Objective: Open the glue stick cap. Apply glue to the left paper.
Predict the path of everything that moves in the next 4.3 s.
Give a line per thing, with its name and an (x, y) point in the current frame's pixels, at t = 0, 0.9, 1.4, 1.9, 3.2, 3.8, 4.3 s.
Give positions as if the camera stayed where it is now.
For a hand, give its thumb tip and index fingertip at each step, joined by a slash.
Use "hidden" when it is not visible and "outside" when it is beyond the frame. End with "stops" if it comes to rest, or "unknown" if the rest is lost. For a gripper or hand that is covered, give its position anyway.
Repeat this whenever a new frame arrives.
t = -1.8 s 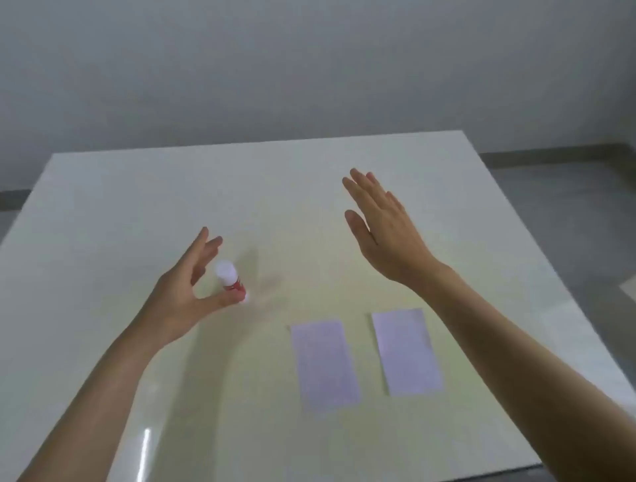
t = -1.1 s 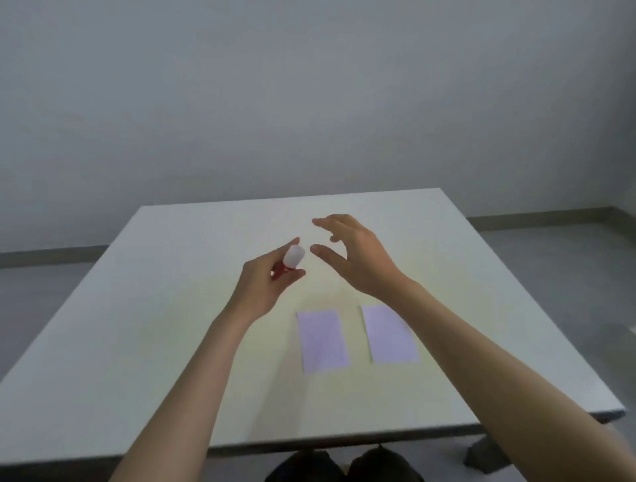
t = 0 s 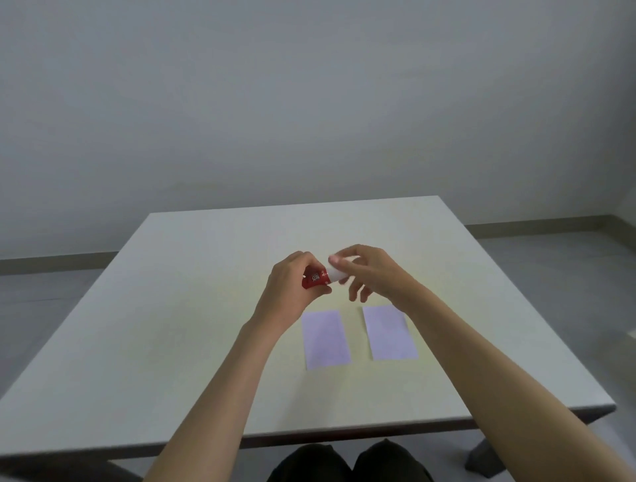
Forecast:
red and white glue stick: (315, 279) (291, 275) (293, 275) (318, 267) (314, 270) (321, 299) (320, 300)
white glue stick cap: (337, 272) (396, 252) (420, 271) stops
left hand: (328, 289)/(319, 276) (298, 267)/(293, 257) (288, 262)/(285, 255) (308, 256)/(301, 254) (306, 259)/(311, 248) (312, 349)/(302, 304) (311, 353)/(308, 309)
right hand: (328, 258)/(332, 265) (391, 253)/(396, 246) (422, 272)/(417, 257) (310, 280)/(324, 269) (324, 269)/(308, 280) (319, 294)/(328, 298) (316, 295)/(329, 299)

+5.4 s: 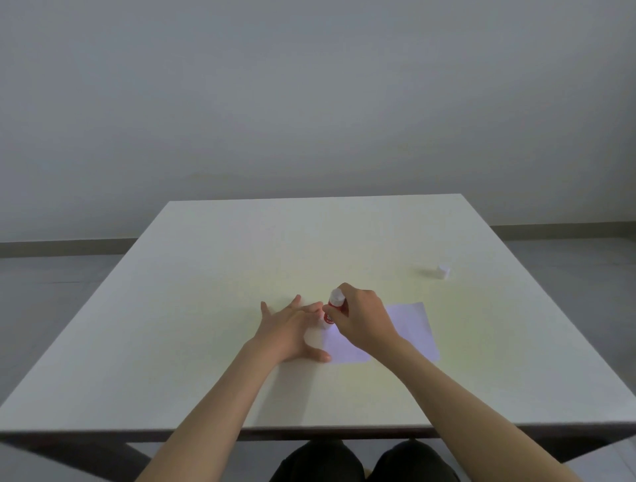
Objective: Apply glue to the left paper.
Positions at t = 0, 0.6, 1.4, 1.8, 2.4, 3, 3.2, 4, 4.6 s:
red and white glue stick: (333, 308) (341, 330) (380, 319) (334, 309) (375, 303) (367, 310) (370, 320) (372, 301) (326, 285)
left hand: (330, 356)/(328, 315) (333, 356)/(326, 313) (332, 358)/(323, 308) (331, 355)/(327, 311) (330, 354)/(322, 302) (332, 356)/(322, 305) (331, 355)/(322, 307) (333, 356)/(324, 307) (324, 280)/(324, 281)
right hand: (329, 305)/(336, 307) (336, 326)/(346, 331) (378, 311)/(387, 322) (328, 305)/(340, 313) (374, 294)/(381, 303) (365, 307)/(373, 314) (369, 318)/(377, 325) (382, 300)/(376, 301) (366, 304)/(372, 296)

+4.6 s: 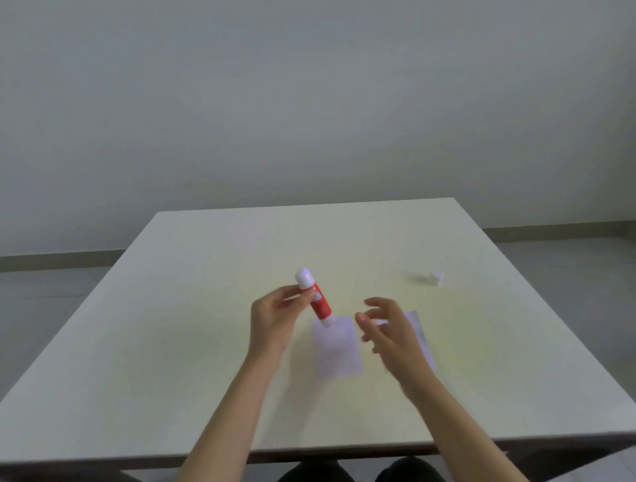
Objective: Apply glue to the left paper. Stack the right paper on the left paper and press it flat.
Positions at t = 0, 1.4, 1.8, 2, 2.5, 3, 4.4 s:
red and white glue stick: (316, 297) (269, 277) stops
pale purple paper sheet: (418, 338) (394, 313) (348, 310) (335, 314) (335, 340) (337, 345) (338, 346)
left hand: (313, 292)/(313, 293) (269, 273)/(269, 266) (327, 302)/(330, 309) (311, 309)/(314, 315) (312, 333)/(316, 341) (313, 338)/(315, 344) (326, 366)/(320, 322)
right hand: (358, 315)/(364, 307) (419, 291)/(412, 289) (374, 282)/(369, 281) (357, 307)/(356, 312) (356, 331)/(358, 335) (361, 338)/(360, 341) (363, 338)/(363, 340)

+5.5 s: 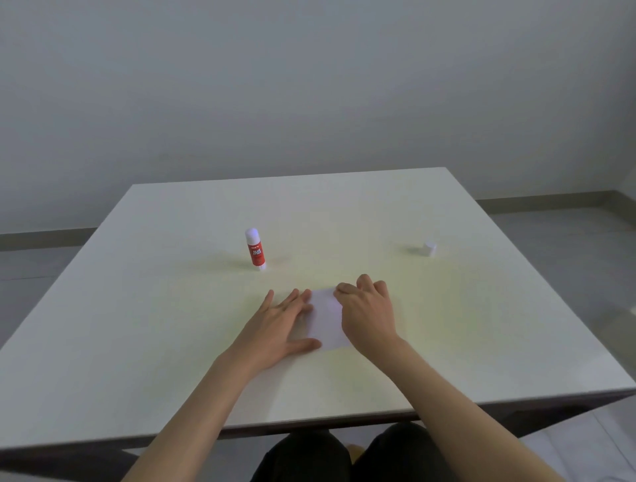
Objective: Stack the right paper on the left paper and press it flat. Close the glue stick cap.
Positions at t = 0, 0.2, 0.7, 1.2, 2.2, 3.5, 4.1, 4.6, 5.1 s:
white glue stick cap: (429, 249) (429, 249) (429, 249) (429, 249) (429, 249) (429, 249) (429, 249) (402, 244) (373, 239)
left hand: (322, 335)/(313, 295) (321, 335)/(310, 287) (321, 336)/(309, 287) (320, 336)/(307, 288) (319, 337)/(306, 284) (322, 341)/(306, 284) (322, 339)/(311, 291) (260, 250)/(225, 232) (271, 246)/(267, 255)
right hand: (358, 307)/(343, 307) (366, 339)/(352, 339) (367, 343)/(354, 356) (354, 333)/(345, 345) (342, 347)/(329, 367) (366, 331)/(352, 330) (377, 281)/(355, 269) (427, 246)/(425, 228) (378, 241)/(371, 235)

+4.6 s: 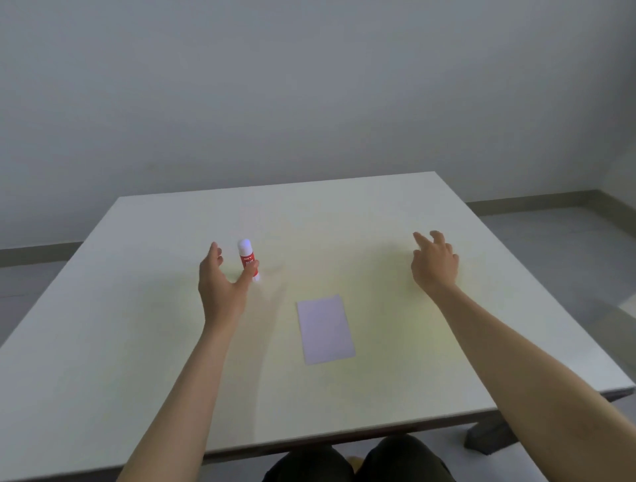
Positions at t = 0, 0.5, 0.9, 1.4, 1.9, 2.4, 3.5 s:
red and white glue stick: (248, 260) (253, 258) (285, 255) (291, 262) (302, 266) (300, 271) (238, 258)
white glue stick cap: (396, 251) (369, 247) (326, 250) (323, 259) (330, 262) (326, 266) (233, 240)
left hand: (254, 261)/(217, 244) (264, 257)/(261, 267) (297, 261)/(279, 243) (300, 269)/(293, 251) (314, 269)/(307, 255) (311, 276)/(304, 260) (243, 253)/(233, 252)
right hand: (422, 252)/(419, 234) (372, 249)/(366, 243) (322, 252)/(329, 243) (327, 262)/(326, 249) (322, 260)/(328, 242) (322, 261)/(330, 263) (371, 275)/(368, 290)

